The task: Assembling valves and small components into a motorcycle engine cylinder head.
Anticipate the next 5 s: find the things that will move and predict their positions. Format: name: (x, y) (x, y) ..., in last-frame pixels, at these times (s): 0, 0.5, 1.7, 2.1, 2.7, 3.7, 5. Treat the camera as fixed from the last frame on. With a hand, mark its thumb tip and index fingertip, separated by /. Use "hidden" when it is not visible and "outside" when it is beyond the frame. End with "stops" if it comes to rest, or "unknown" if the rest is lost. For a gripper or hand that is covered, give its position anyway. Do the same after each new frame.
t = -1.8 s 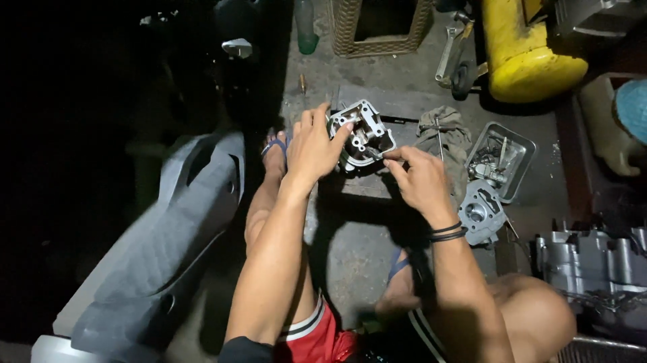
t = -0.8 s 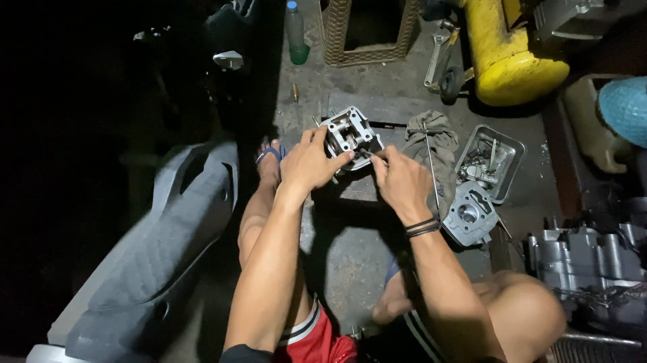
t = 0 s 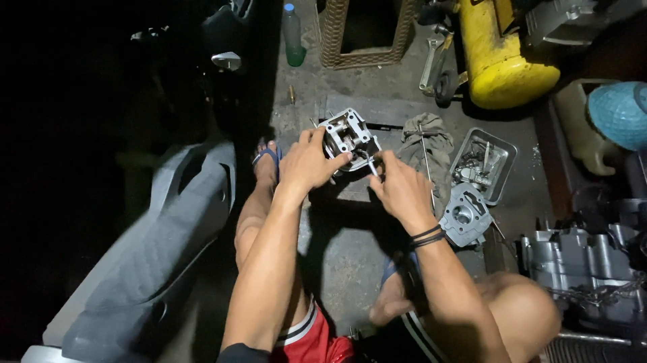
left hand: (347, 155)/(321, 131) (348, 176)/(324, 124) (355, 174)/(324, 126) (355, 169)/(324, 126) (355, 168)/(326, 127) (354, 167)/(324, 127) (351, 176)/(322, 125)
right hand: (375, 178)/(380, 160) (370, 167)/(372, 162) (373, 159)/(374, 153) (372, 161)/(377, 160) (374, 164)/(380, 163) (380, 162)/(387, 165) (376, 165)/(382, 165)

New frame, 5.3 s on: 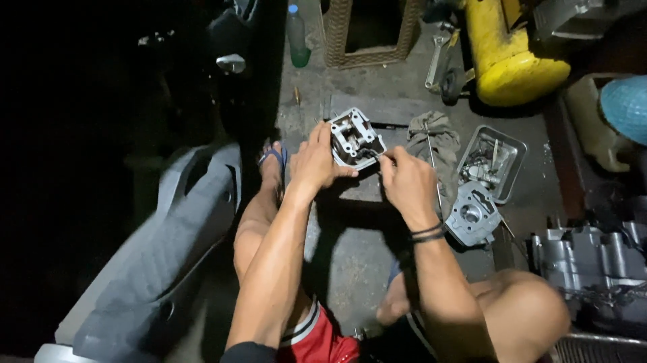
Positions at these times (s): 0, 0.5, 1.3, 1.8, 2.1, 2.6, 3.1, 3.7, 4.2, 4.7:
small thin metal tool: (373, 154) (368, 157) (379, 149) (370, 154) (368, 155) (365, 155) (375, 161) (382, 162) (382, 169) (396, 162)
left hand: (356, 177)/(328, 126) (356, 176)/(329, 125) (355, 177)/(327, 127) (357, 177)/(330, 127) (357, 177)/(329, 126) (359, 179)/(331, 125) (360, 179)/(335, 127) (361, 182)/(339, 127) (363, 182)/(340, 130) (365, 183)/(346, 132)
right hand: (384, 159)/(389, 159) (378, 162)/(379, 159) (386, 150)/(388, 148) (376, 157)/(377, 152) (375, 160)/(376, 155) (375, 159)/(375, 155) (373, 164)/(376, 162) (377, 162)/(383, 161) (375, 171)/(379, 168) (391, 161)/(398, 161)

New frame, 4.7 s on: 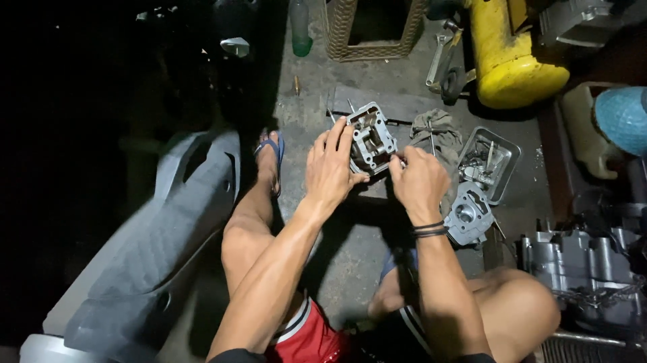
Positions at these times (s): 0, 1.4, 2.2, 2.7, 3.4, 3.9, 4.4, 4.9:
silver engine cylinder head with rocker arms: (370, 138) (369, 140) (362, 138) (361, 138) (361, 137) (361, 135) (366, 155) (371, 156)
small thin metal tool: (400, 161) (397, 165) (389, 159) (391, 150) (398, 147) (437, 115) (440, 147) (395, 164)
left hand: (367, 181)/(351, 127) (366, 182)/(349, 129) (364, 179)/(340, 123) (363, 178)/(338, 123) (365, 176)/(337, 118) (371, 163)/(335, 110) (371, 189)/(348, 121) (376, 191)/(354, 121)
right hand: (396, 160)/(402, 160) (388, 162)/(392, 162) (382, 159)/(386, 158) (389, 151)/(393, 151) (393, 145)/(397, 142) (433, 116)/(434, 106) (437, 150)/(437, 142) (398, 170)/(395, 164)

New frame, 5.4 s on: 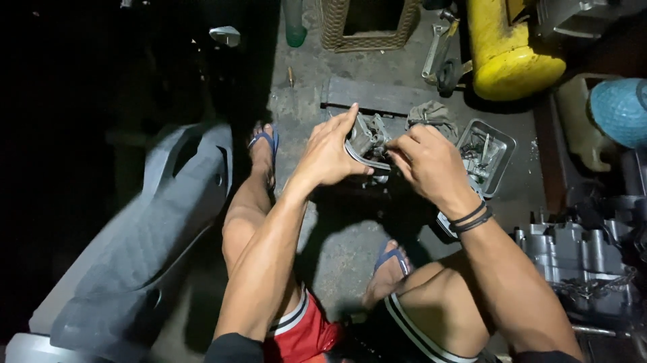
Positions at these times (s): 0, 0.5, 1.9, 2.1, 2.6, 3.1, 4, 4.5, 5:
right hand: (394, 153)/(393, 148) (382, 160)/(385, 156) (382, 161)/(387, 155) (388, 158)/(391, 150) (379, 161)/(385, 153) (385, 154)/(390, 145) (383, 158)/(387, 147) (380, 158)/(386, 148) (385, 148)/(390, 141)

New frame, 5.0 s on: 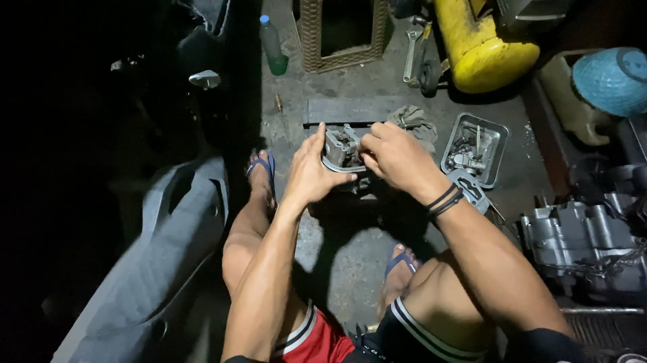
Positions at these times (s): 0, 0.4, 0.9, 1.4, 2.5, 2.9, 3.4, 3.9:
small thin metal tool: hidden hidden hidden hidden hidden hidden (415, 131) (395, 145)
right hand: (366, 158)/(369, 151) (366, 158)/(369, 151) (360, 166)/(363, 157) (364, 161)/(367, 151) (365, 158)/(367, 151) (369, 159)/(368, 152) (406, 131)/(403, 122) (387, 147)/(391, 141)

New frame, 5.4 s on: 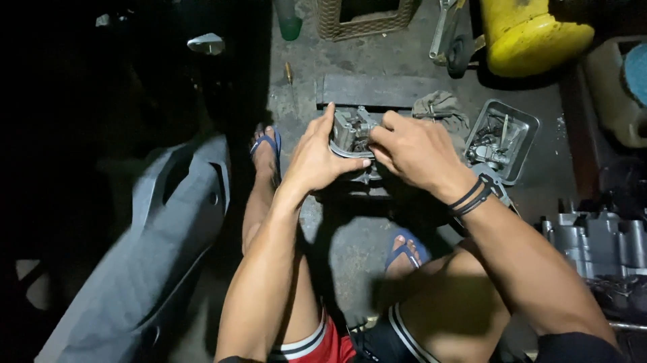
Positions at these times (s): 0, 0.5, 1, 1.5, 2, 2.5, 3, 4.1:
right hand: (375, 145)/(387, 144) (383, 139)/(396, 134) (377, 143)/(389, 137) (379, 135)/(391, 131) (374, 142)/(388, 138) (381, 141)/(395, 135) (381, 140)/(390, 135) (379, 138)/(387, 135)

